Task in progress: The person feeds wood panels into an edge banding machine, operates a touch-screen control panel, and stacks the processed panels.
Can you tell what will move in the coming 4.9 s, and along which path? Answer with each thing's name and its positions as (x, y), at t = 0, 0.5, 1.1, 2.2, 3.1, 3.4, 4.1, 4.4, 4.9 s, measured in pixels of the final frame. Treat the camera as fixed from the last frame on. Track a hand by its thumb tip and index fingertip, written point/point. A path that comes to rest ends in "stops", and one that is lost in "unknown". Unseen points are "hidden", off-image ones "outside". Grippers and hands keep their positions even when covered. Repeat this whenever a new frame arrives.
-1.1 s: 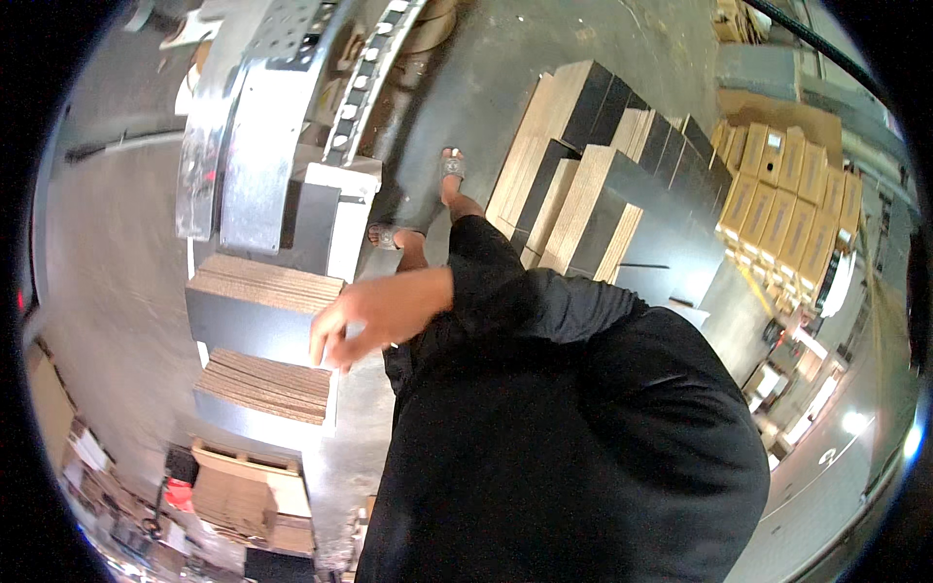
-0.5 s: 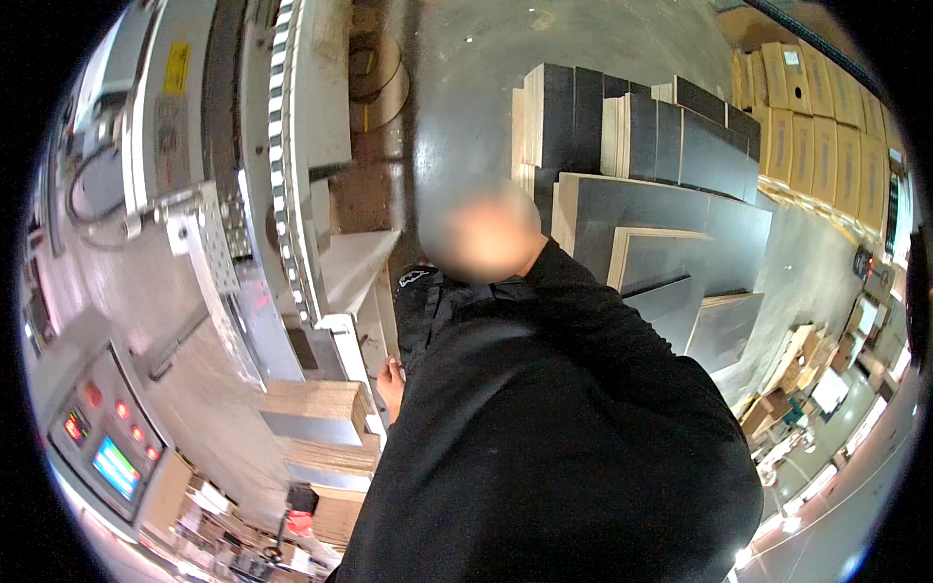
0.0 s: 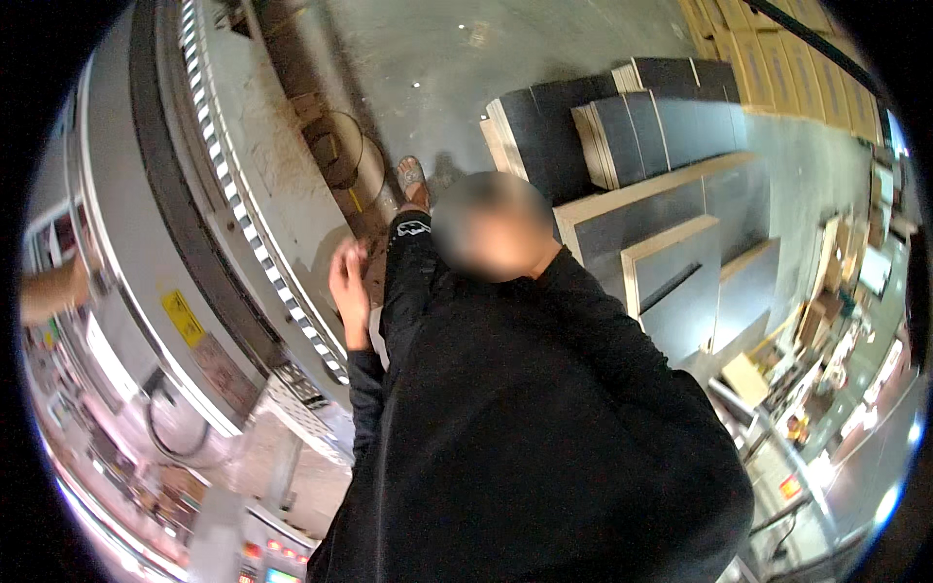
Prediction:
stack of black wood panels: (608, 143) (608, 143) (608, 143) (608, 143) (612, 133) (611, 138) (621, 116) (615, 123) (546, 274)
left hand: (352, 252)/(353, 241) outside outside (619, 80)/(590, 92) (613, 95)/(603, 111) (607, 92)/(599, 111) (609, 39)/(592, 62) (625, 49)/(600, 75) (603, 155)/(568, 182)
right hand: (477, 239)/(459, 213) (452, 112)/(453, 110) (562, 27)/(569, 28) (579, 196)/(578, 194) (582, 199)/(577, 191) (572, 191)/(572, 185) (555, 154)/(565, 149) (526, 165)/(538, 162) (460, 275)/(479, 266)

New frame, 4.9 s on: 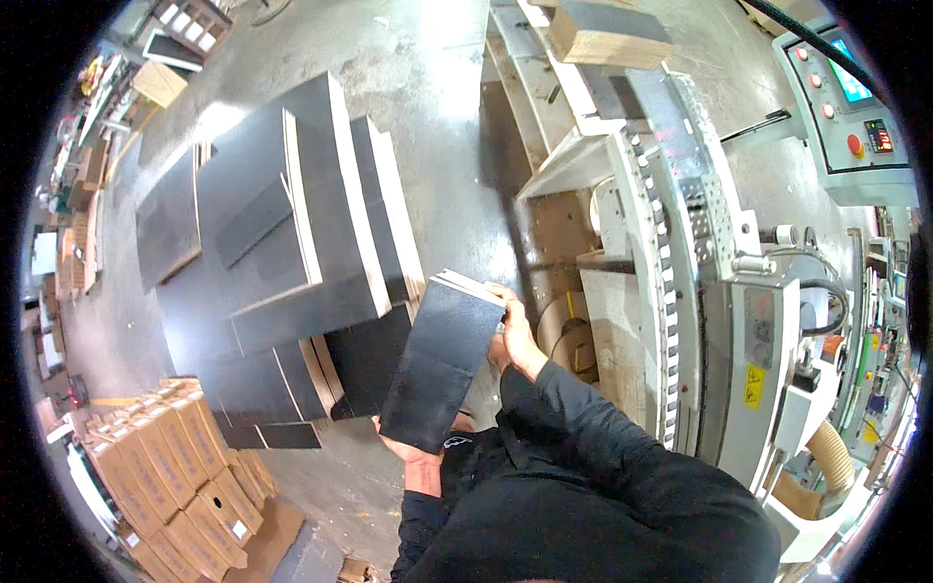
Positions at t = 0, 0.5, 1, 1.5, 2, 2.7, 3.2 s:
stack of black wood panels: (442, 361) (582, 138) outside outside outside outside outside
single black wood panel: hidden hidden hidden hidden hidden (694, 0) (662, 173)
left hand: (370, 417)/(398, 384) (409, 227)/(446, 202) outside/(515, 12) outside outside outside (619, 145)/(669, 148)
right hand: (509, 295)/(485, 290) (603, 144)/(575, 142) (662, 68)/(635, 65) (688, 47)/(668, 41) (683, 52)/(665, 57) (640, 175)/(623, 168) (616, 249)/(608, 240)

